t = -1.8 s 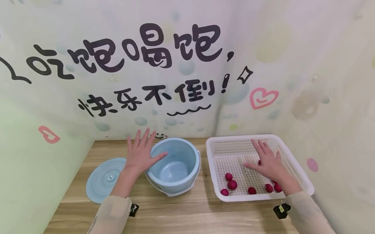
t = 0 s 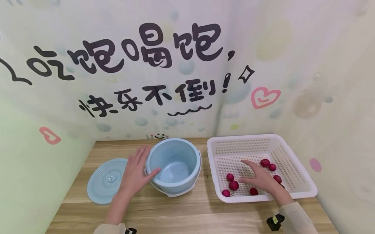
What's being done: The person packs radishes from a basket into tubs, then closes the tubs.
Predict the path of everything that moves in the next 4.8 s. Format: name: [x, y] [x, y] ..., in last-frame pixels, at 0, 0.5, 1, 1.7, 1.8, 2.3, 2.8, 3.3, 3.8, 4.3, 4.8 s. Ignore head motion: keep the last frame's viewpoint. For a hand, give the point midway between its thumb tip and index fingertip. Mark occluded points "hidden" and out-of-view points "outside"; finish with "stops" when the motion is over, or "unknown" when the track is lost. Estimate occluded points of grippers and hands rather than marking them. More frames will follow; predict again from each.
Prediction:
large red radish: [234, 185] [234, 185] [234, 185] [233, 186] [233, 186] [234, 187] [234, 184] [234, 180] [232, 172] [222, 162] [210, 159]
right hand: [239, 169] [238, 172] [236, 179] [234, 185] [235, 185] [235, 186] [234, 184] [234, 179] [232, 172] [223, 162] [210, 158]

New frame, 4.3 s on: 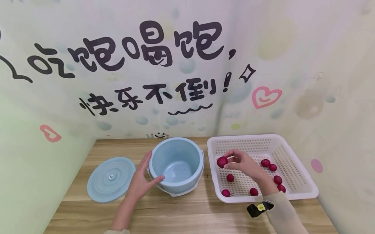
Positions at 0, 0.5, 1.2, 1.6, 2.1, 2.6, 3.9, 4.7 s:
large red radish: [222, 162] [210, 158] [201, 156] [176, 179] stops
right hand: [223, 162] [210, 158] [202, 155] [206, 156] [216, 159] [223, 162] [225, 178] [225, 192]

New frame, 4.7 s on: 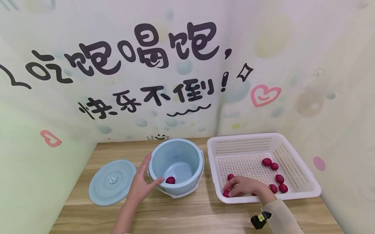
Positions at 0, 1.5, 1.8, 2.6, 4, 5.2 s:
small red radish: [226, 194] [226, 193] [226, 193] [226, 186] [196, 160] hidden
right hand: [225, 193] [225, 193] [225, 192] [226, 185] [196, 160] [215, 161]

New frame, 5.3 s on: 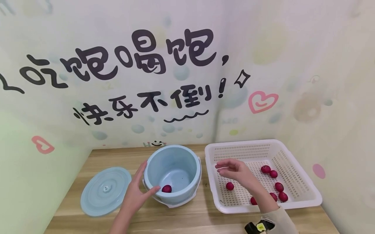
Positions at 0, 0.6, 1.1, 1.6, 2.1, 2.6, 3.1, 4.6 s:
small red radish: [230, 186] [230, 186] [230, 186] [230, 186] [230, 187] [231, 192] [229, 191] [222, 178]
right hand: [217, 169] [228, 173] [230, 175] [228, 181] [227, 188] [230, 192] [228, 192] [221, 178]

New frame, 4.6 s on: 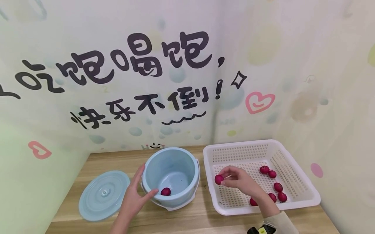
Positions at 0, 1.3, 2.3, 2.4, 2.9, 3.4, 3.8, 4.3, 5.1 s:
small red radish: [219, 179] [199, 170] [192, 171] [192, 171] [170, 177] stops
right hand: [219, 179] [199, 170] [191, 170] [192, 169] [194, 168] [202, 163] [214, 157] [243, 145] [258, 151]

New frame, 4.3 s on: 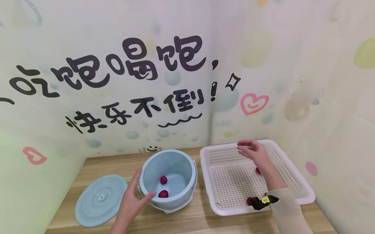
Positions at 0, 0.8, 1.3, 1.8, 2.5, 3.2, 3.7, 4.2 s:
red radish: [258, 170] [258, 170] [258, 170] [259, 169] [256, 165] [254, 161] [251, 158] [247, 155]
right hand: [238, 145] [254, 151] [255, 166] [255, 168] [251, 163] [250, 159] [249, 157] [245, 154]

